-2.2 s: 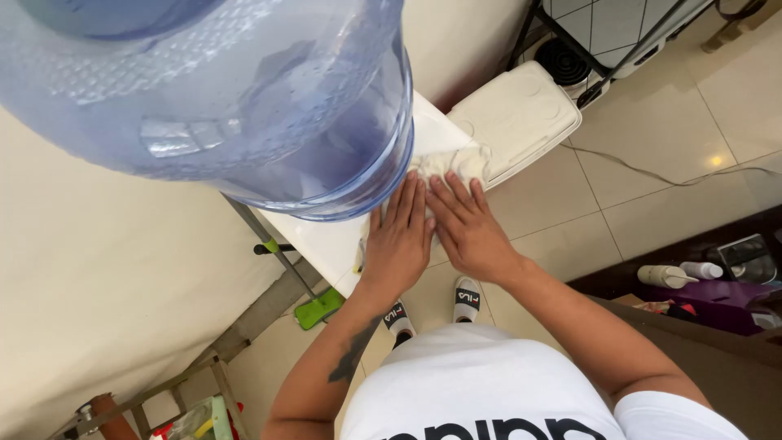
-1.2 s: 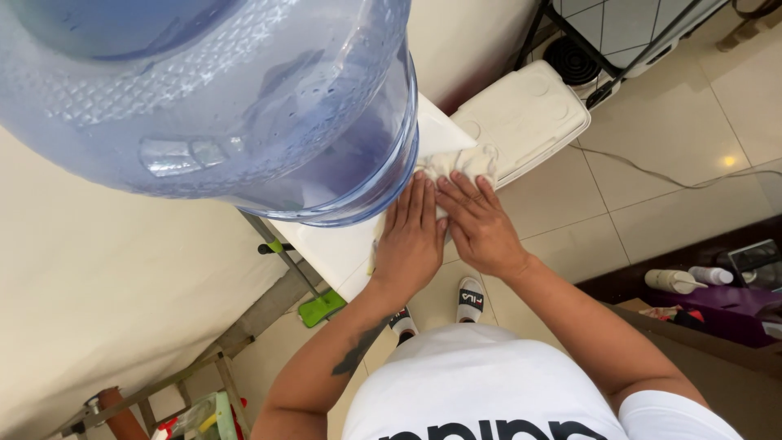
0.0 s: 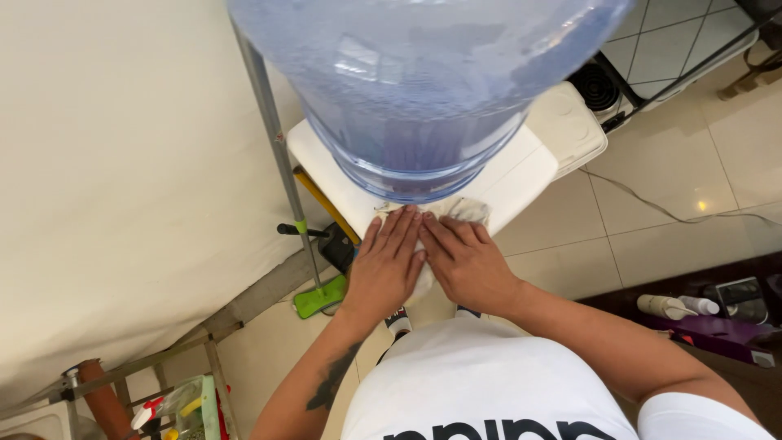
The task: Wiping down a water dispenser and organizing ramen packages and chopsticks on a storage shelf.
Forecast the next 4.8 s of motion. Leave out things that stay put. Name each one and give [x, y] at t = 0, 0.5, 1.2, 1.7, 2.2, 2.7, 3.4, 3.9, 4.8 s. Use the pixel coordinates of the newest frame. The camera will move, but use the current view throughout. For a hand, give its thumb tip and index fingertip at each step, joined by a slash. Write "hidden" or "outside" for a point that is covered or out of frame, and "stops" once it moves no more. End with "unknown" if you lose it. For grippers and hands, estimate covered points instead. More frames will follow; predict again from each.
white and yellow cleaning cloth: [428, 226] [390, 229] [466, 211] [487, 185] [450, 224] [356, 219] [307, 152] [314, 163] [465, 197]
left hand: [425, 252]/[421, 213] [383, 228]/[384, 196] [475, 218]/[471, 187] [494, 205]/[488, 170] [450, 242]/[457, 210] [399, 251]/[360, 216] [349, 199]/[319, 158] [357, 212]/[324, 173] [497, 231]/[465, 189]
right hand: [427, 254]/[416, 227] [388, 247]/[380, 212] [481, 226]/[473, 200] [500, 210]/[494, 183] [456, 255]/[452, 228] [379, 263]/[364, 221] [325, 217]/[318, 169] [335, 231]/[322, 189] [480, 244]/[470, 204]

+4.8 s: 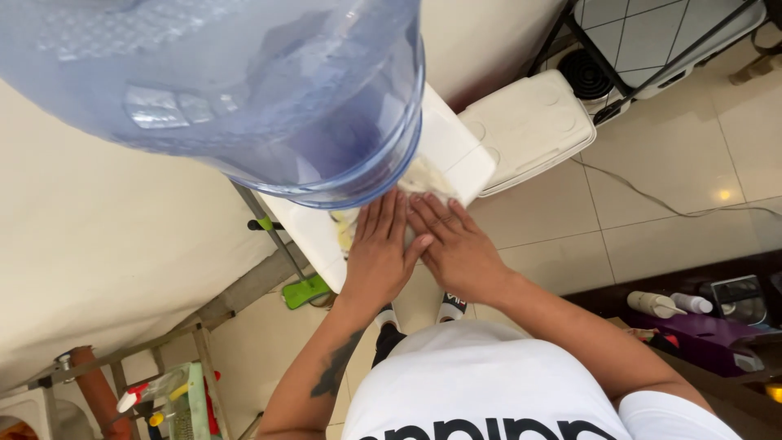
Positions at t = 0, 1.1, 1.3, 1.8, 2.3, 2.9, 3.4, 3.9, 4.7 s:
white and yellow cleaning cloth: [403, 202] [448, 128] [435, 97] [390, 52] [352, 33] [437, 109] [395, 212] [448, 160] [354, 248]
left hand: [434, 237]/[404, 193] [488, 192]/[446, 136] [492, 154]/[440, 108] [490, 121]/[441, 93] [478, 66]/[418, 35] [494, 184]/[454, 135] [406, 295]/[377, 230] [434, 232]/[449, 172] [342, 294]/[342, 265]
right hand: [421, 249]/[408, 209] [441, 189]/[434, 133] [440, 173]/[423, 114] [408, 122]/[382, 73] [376, 74]/[344, 42] [447, 169]/[414, 133] [376, 258]/[375, 215] [443, 203]/[451, 168] [342, 291]/[337, 268]

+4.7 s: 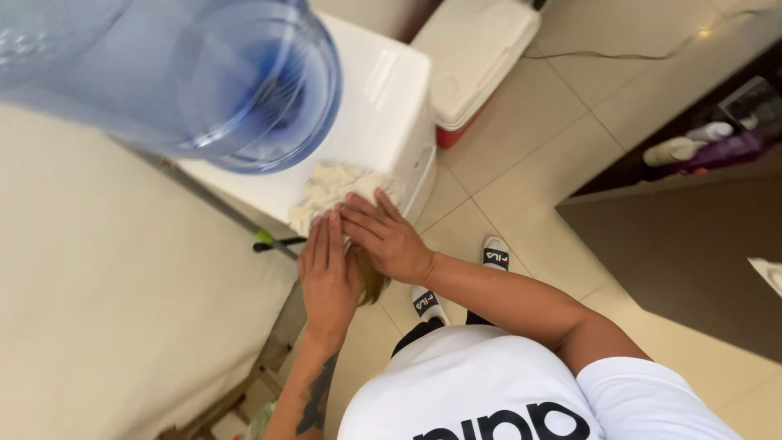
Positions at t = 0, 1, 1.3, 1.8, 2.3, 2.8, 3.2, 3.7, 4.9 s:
white and yellow cleaning cloth: [342, 196] outside outside outside outside outside outside outside outside
left hand: [353, 243]/[337, 213] outside outside outside outside outside outside outside outside
right hand: [350, 240]/[336, 221] outside outside outside outside outside outside outside outside

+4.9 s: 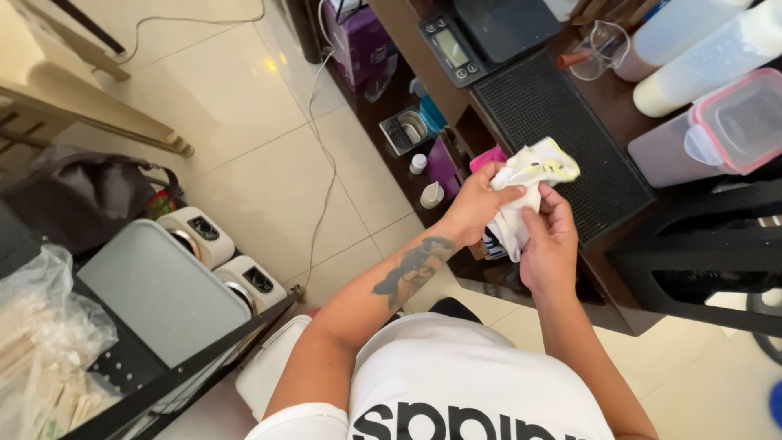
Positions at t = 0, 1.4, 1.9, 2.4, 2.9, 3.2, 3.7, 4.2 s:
white and yellow cleaning cloth: [528, 186] [121, 439] outside outside outside outside outside outside
left hand: [527, 190]/[517, 169] outside/[166, 434] outside outside outside outside outside outside
right hand: [522, 207]/[540, 183] [219, 439]/outside outside outside [122, 427]/outside outside [82, 432]/[45, 439] outside

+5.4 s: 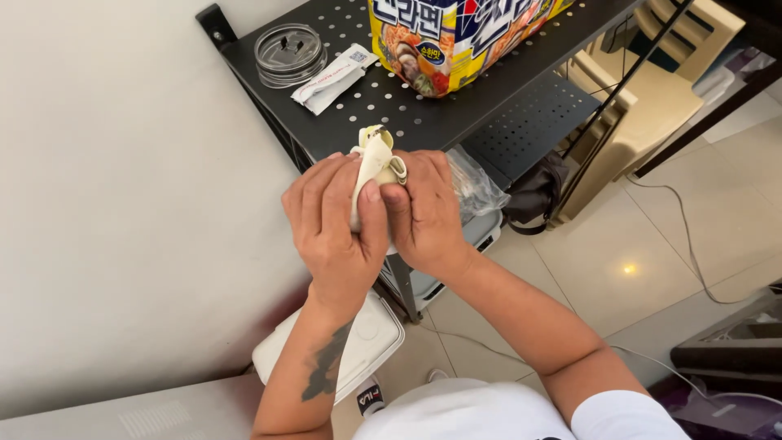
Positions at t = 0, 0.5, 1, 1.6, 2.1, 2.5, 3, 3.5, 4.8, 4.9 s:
white and yellow cleaning cloth: [376, 165] [377, 164] [378, 163] [445, 96] [467, 92] [528, 43] [437, 109] [503, 66] outside outside
navy and yellow Jin Ramen multipack: [452, 37] [452, 37] [452, 37] [452, 37] [452, 37] [452, 37] [452, 37] [452, 37] outside outside
left hand: [376, 185]/[365, 158] [377, 181]/[365, 155] [378, 174]/[367, 151] [417, 107]/[409, 63] [491, 132]/[474, 94] [532, 84]/[531, 40] [457, 154]/[446, 107] [520, 105]/[518, 63] [509, 48]/outside [500, 53]/outside
right hand: [386, 191]/[382, 156] [394, 195]/[388, 163] [391, 187]/[385, 160] [466, 85]/[453, 56] [495, 120]/[483, 93] [536, 81]/[531, 47] [453, 147]/[444, 111] [514, 102]/[512, 75] outside outside

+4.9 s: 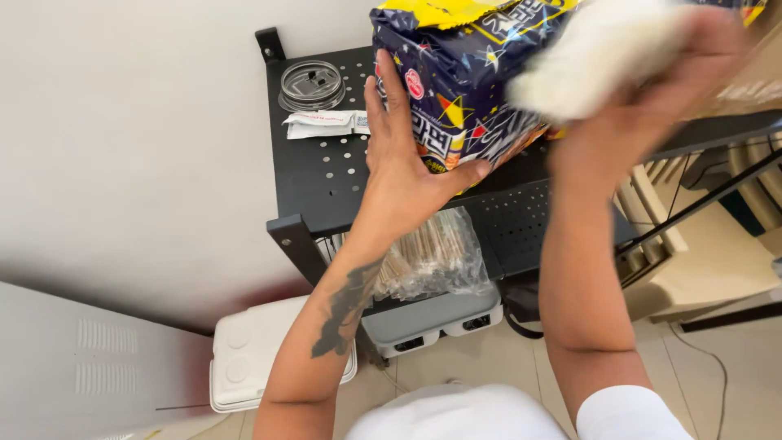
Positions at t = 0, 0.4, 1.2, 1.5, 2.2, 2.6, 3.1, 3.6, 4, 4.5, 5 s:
white and yellow cleaning cloth: [599, 59] [566, 92] [464, 188] outside [556, 4] [507, 47] [504, 105] [476, 148] [594, 69] [589, 159] [508, 182]
navy and yellow Jin Ramen multipack: [470, 76] [475, 79] [460, 82] [460, 87] [448, 75] [445, 73] [456, 70] [454, 72] [445, 85] [436, 90] [395, 82]
left hand: [484, 167]/[383, 59] [463, 165]/[382, 57] [442, 172]/[339, 57] [441, 170]/[350, 50] [397, 159]/[355, 75] [399, 157]/[351, 73] [395, 160]/[354, 75] [391, 162]/[348, 76] [384, 162]/[342, 83] [413, 123]/[365, 79] [357, 106]/[337, 82]
right hand: [610, 56]/[691, 11] [584, 94]/[604, 69] [490, 188]/[475, 179] outside outside [522, 77]/[506, 31] [520, 149]/[491, 115] [480, 174]/[452, 156] [574, 73]/[608, 50] [601, 139]/[609, 105] [538, 200]/[511, 161]

